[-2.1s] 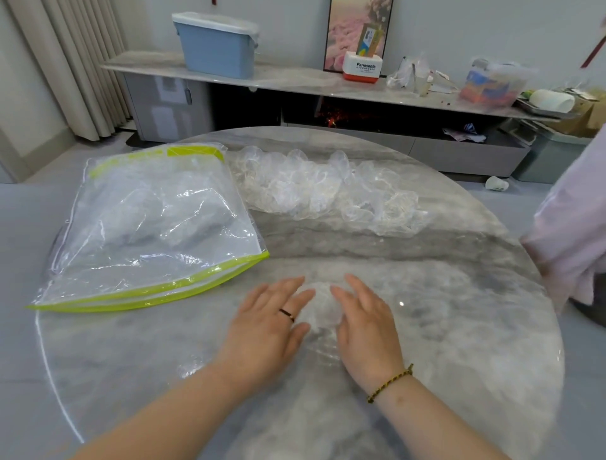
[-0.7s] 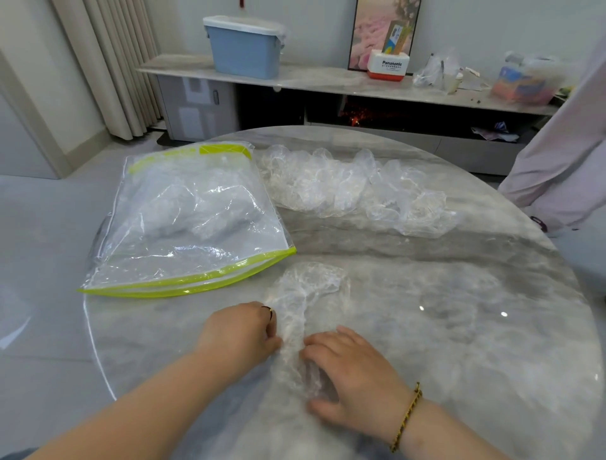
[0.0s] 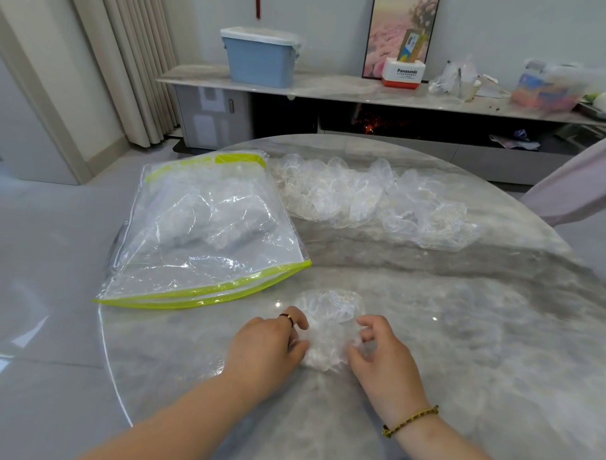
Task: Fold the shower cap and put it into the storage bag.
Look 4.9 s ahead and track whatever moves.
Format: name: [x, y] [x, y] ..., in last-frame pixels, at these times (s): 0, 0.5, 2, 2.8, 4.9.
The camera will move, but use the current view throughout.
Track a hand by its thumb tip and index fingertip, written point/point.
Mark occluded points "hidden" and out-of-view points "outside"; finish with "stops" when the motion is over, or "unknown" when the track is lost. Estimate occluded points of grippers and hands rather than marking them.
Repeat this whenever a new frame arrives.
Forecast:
clear zip storage bag with green trim: [204, 230] [204, 230] [204, 230] [204, 230] [190, 232]
clear plastic shower cap: [328, 328] [326, 321] [326, 304] [337, 324] hidden
left hand: [307, 325]/[308, 316] [317, 346]/[330, 324] [316, 298]/[292, 314] [196, 283]/[189, 261] [150, 251]/[161, 240]
right hand: [345, 336]/[350, 319] [325, 379]/[323, 341] [359, 304]/[377, 294] [336, 314]/[343, 316] [222, 282]/[203, 277]

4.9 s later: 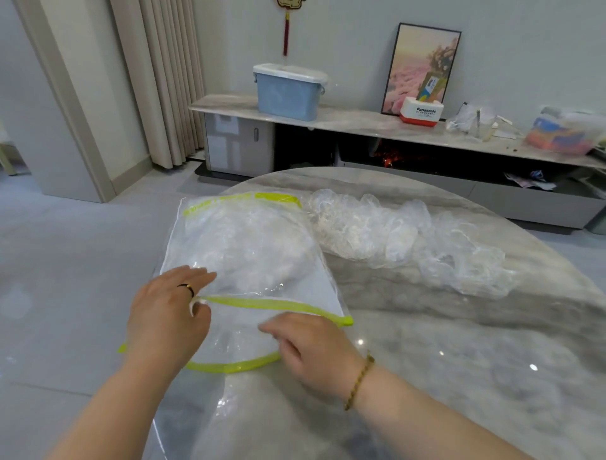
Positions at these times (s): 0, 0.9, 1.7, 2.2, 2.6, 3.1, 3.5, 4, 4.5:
clear plastic shower cap: hidden [459, 276] [422, 423] [413, 431] [401, 419] [386, 425] [404, 422] [396, 398] [389, 395]
left hand: [205, 293]/[213, 280] [303, 303]/[292, 314] outside [353, 382]/[357, 407] [361, 385]/[345, 399] [344, 434]/outside outside/[391, 438] [371, 392]/[366, 396] [378, 405]/[374, 395]
right hand: [276, 329]/[255, 321] [446, 252]/[445, 262] outside [459, 397]/[472, 428] [446, 392]/[456, 363] outside/[359, 446] outside [410, 397]/[426, 382] [402, 446]/[388, 398]

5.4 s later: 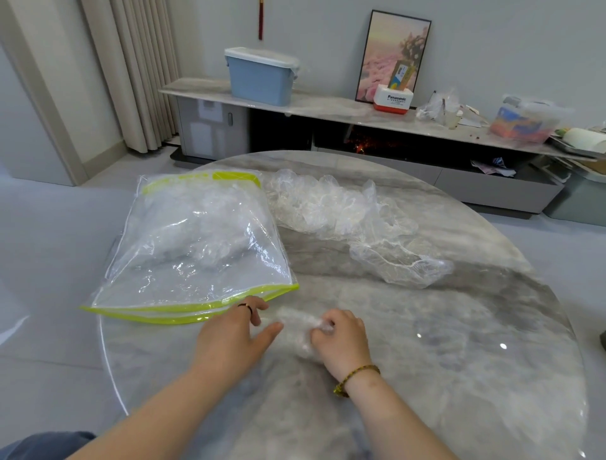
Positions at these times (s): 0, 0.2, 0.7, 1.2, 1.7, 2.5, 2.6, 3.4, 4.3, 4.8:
clear zip storage bag with green trim: [194, 247] [194, 247] [200, 243] [197, 232] [203, 228] [221, 221] [219, 221] [221, 229] stops
clear plastic shower cap: [298, 334] [286, 326] [219, 328] [200, 292] [245, 210] hidden hidden hidden hidden hidden
clear plastic shower cap: [401, 263] [401, 263] [401, 263] [401, 263] [401, 263] [401, 263] [401, 263] [365, 283] [335, 348] [322, 358]
left hand: [279, 306]/[267, 290] [198, 326]/[192, 280] [158, 302]/[150, 257] [151, 259]/[168, 250] [156, 261]/[175, 265] [214, 265]/[207, 260] [238, 269]/[235, 255] [287, 342]/[298, 293] [293, 376]/[299, 375] [284, 326]/[281, 321]
right hand: [312, 321]/[316, 327] [299, 324]/[305, 325] [244, 315]/[224, 297] [223, 281]/[204, 263] [245, 201]/[258, 199] [272, 255]/[268, 239] [287, 259]/[279, 258] [376, 320]/[372, 325] [360, 368]/[365, 381] [371, 340]/[375, 354]

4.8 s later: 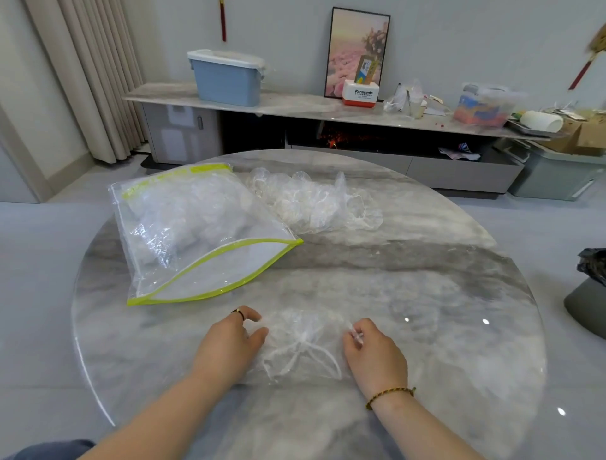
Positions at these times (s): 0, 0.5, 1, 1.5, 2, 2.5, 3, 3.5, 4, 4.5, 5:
clear plastic shower cap: [303, 345] [311, 348] [302, 330] [301, 319] [295, 314] [297, 313] [296, 332] [288, 301] [252, 280] [243, 225] [256, 226]
left hand: [264, 319]/[260, 315] [301, 334]/[300, 361] [273, 308]/[284, 297] [282, 332]/[266, 335] [276, 308]/[259, 320] [270, 337]/[285, 322] [284, 313]/[271, 287] [272, 294]/[261, 290] [192, 277]/[186, 247] [189, 254]/[203, 247] [196, 266]/[210, 254]
right hand: [348, 323]/[352, 336] [330, 334]/[319, 326] [300, 383]/[286, 355] [320, 337]/[319, 360] [307, 348]/[307, 325] [315, 332]/[302, 319] [320, 314]/[318, 300] [295, 300]/[303, 300] [264, 276]/[267, 281] [248, 229]/[252, 226] [273, 243]/[268, 231]

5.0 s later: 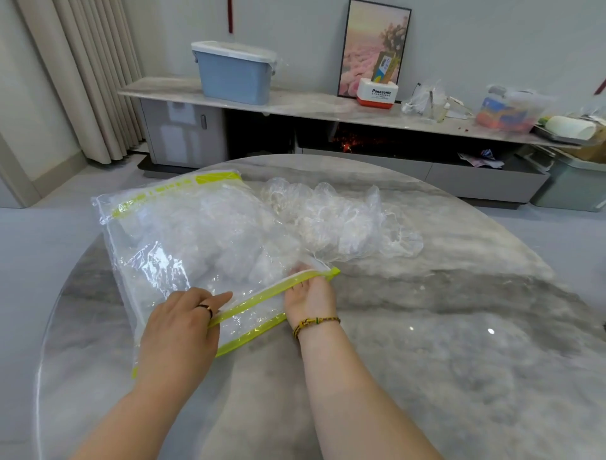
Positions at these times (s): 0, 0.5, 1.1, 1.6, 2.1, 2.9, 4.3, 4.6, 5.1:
clear plastic shower cap: [401, 236] [401, 236] [403, 232] [407, 335] [394, 449] [375, 410] [376, 409] [371, 392] [364, 389]
left hand: [205, 318]/[223, 298] [269, 312]/[262, 287] [294, 335]/[276, 341] [327, 396]/[336, 333] outside [339, 379]/[340, 362] [314, 409]/[343, 397] [335, 451]/[358, 385] [329, 373]/[327, 358]
right hand: [298, 276]/[294, 263] [318, 289]/[302, 272] [399, 264]/[388, 245] [396, 391]/[390, 386] outside [408, 400]/[390, 362] outside/[352, 443] [376, 445]/[365, 452] [396, 381]/[405, 364]

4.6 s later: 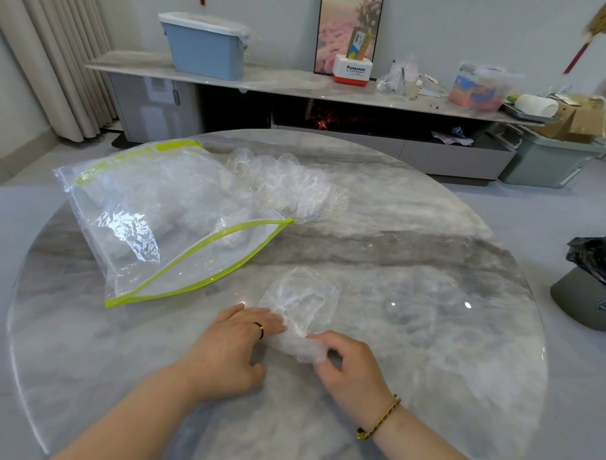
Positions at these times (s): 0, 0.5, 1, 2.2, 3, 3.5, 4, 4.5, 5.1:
clear zip storage bag with green trim: [161, 219] [161, 219] [161, 219] [161, 219] [164, 215] [150, 214] [168, 209] [175, 208] [181, 209]
clear plastic shower cap: [299, 315] [298, 317] [294, 317] [307, 336] [231, 272] [189, 194] [214, 186] hidden hidden
clear plastic shower cap: hidden hidden hidden hidden hidden hidden hidden [301, 183] [331, 185]
left hand: [266, 360]/[297, 318] [273, 309]/[270, 296] [295, 331]/[292, 311] [281, 318]/[283, 306] [156, 290]/[158, 254] [144, 237]/[171, 248] [162, 235]/[184, 248] [156, 245]/[168, 247] [184, 263]/[178, 234]
right hand: [302, 355]/[294, 363] [327, 312]/[336, 298] [309, 348]/[296, 330] [341, 298]/[350, 289] [242, 263]/[241, 263] [186, 188]/[181, 194] [215, 166]/[212, 175] [271, 227]/[262, 236] [354, 192]/[353, 182]

